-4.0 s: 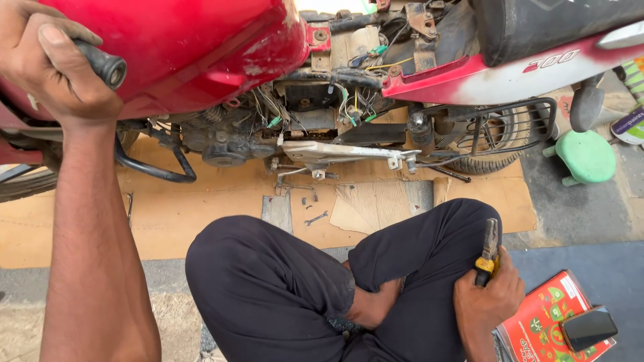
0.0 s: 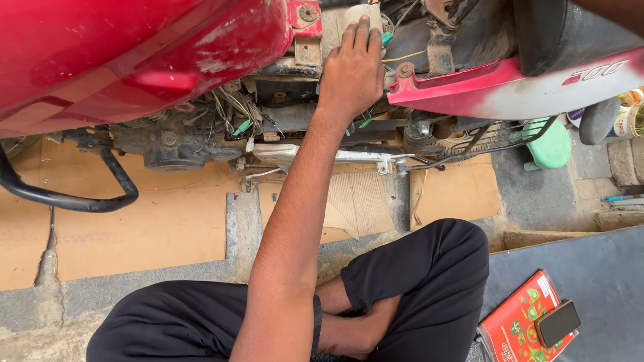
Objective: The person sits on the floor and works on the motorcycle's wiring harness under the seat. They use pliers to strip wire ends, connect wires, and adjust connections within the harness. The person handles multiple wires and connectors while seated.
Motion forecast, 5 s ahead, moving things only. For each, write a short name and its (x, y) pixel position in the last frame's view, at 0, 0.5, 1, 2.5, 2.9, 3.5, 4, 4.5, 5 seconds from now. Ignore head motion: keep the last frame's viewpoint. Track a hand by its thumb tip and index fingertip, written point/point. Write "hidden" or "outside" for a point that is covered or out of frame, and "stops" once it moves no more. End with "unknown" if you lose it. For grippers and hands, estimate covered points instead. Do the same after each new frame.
yellow and black pliers: hidden hidden hidden hidden (509, 4) (502, 53) (500, 36) (500, 31) (527, 35)
left hand: (376, 64)/(371, 29) (376, 64)/(370, 33) (374, 65)/(371, 35) (363, 64)/(362, 32) (365, 69)/(364, 38) stops

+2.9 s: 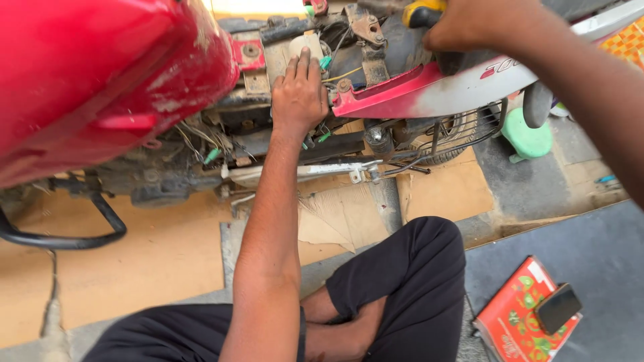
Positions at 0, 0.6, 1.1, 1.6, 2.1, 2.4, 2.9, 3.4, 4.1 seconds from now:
yellow and black pliers: (421, 12) (419, 55) (413, 41) (412, 37) (427, 38) (413, 64) (416, 58) (382, 51) (413, 26)
right hand: (430, 44)/(454, 28) (428, 71)/(432, 54) (424, 41)/(421, 18) (422, 55)/(415, 32) (433, 55)/(435, 22) (418, 75)/(414, 49) (430, 67)/(426, 35) (406, 65)/(401, 36) (426, 53)/(421, 14)

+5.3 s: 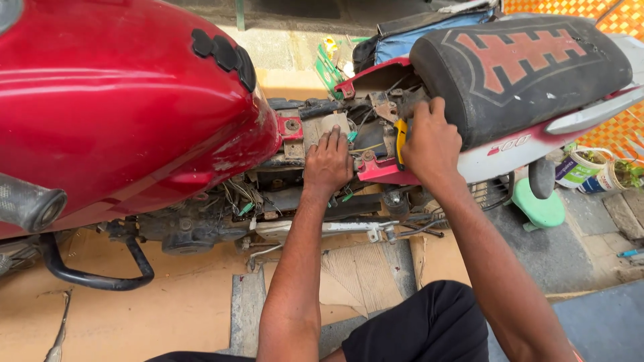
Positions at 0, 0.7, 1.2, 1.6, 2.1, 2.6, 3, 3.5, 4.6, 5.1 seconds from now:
yellow and black pliers: (402, 126) (407, 127) (398, 137) (402, 136) (406, 134) (451, 163) (465, 232) (365, 303) (354, 286) (369, 287)
left hand: (345, 154)/(339, 134) (345, 153)/(339, 132) (342, 152)/(337, 132) (341, 150)/(336, 131) (341, 151)/(336, 131) (337, 150)/(333, 131) (335, 149)/(334, 133) (305, 195)/(307, 185) (348, 292)/(345, 285) (346, 234)/(335, 220)
right hand: (415, 132)/(416, 115) (432, 136)/(439, 120) (427, 148)/(428, 139) (432, 146)/(431, 139) (444, 145)/(436, 142) (472, 198)/(490, 182) (488, 261)/(477, 237) (387, 312)/(366, 297) (358, 308)/(354, 299) (370, 297)/(356, 290)

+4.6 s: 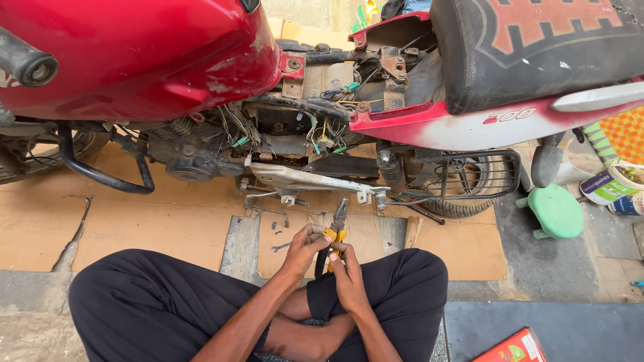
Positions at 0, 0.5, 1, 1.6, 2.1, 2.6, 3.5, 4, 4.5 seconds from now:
yellow and black pliers: (334, 236) (349, 242) (347, 242) stops
left hand: (328, 240)/(327, 235) (337, 186)/(330, 171) (326, 155)/(324, 149) (322, 154)/(327, 150) (314, 151)/(315, 145) (307, 150)/(312, 147) (305, 149)/(308, 138) (296, 146)/(298, 131) (299, 147)/(300, 133)
right hand: (333, 256)/(332, 248) (348, 249)/(337, 242) (345, 257)/(341, 241) (343, 251)/(339, 237) (345, 253)/(339, 239) (345, 250)/(337, 243) (341, 251)/(334, 237) stops

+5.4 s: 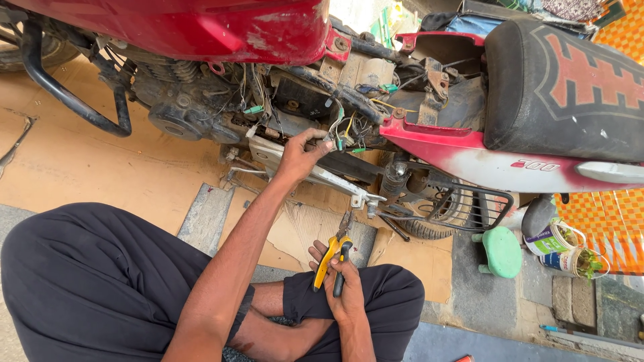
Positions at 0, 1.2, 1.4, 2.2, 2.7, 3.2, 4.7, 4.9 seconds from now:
yellow and black pliers: (337, 247) (338, 241) (349, 233) (321, 198) (322, 179) (326, 174) (328, 184) (328, 184)
left hand: (330, 147)/(328, 135) (316, 127)/(316, 120) (321, 132)/(322, 126) (308, 126)/(315, 123) (313, 136)/(313, 130) (317, 145)/(316, 139) (338, 136)/(332, 138) (337, 137)/(332, 138)
right hand: (334, 260)/(328, 245) (330, 257)/(327, 244) (330, 248)/(334, 233) (314, 218)/(317, 220) (310, 197)/(313, 191) (319, 188)/(319, 184) (317, 199)/(321, 206) (318, 200)/(320, 206)

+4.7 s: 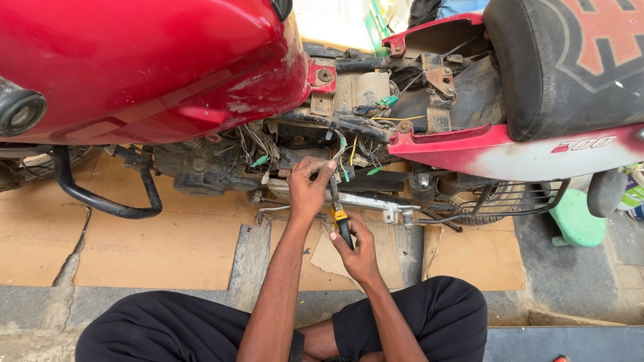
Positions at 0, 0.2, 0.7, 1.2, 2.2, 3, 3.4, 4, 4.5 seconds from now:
yellow and black pliers: (339, 213) (339, 213) (340, 212) (348, 211) (341, 222) (329, 227) (334, 221) (331, 221) (338, 215)
wire bundle with green connector: (339, 154) (339, 153) (339, 153) (344, 153) (344, 153) (329, 162) (330, 158) (335, 160) (340, 153)
left hand: (335, 163)/(331, 164) (334, 164)/(331, 165) (335, 164)/(331, 164) (296, 156)/(311, 156) (300, 166)/(300, 164) (326, 180)/(323, 164) (322, 175)/(320, 166) (316, 168)/(313, 161) (324, 161)/(330, 162)
right hand: (330, 233)/(337, 236) (332, 233)/(338, 236) (335, 231)/(339, 235) (345, 231)/(343, 218) (338, 242)/(338, 233) (325, 245)/(328, 242) (330, 241)/(332, 239) (325, 240)/(331, 234) (331, 232)/(339, 236)

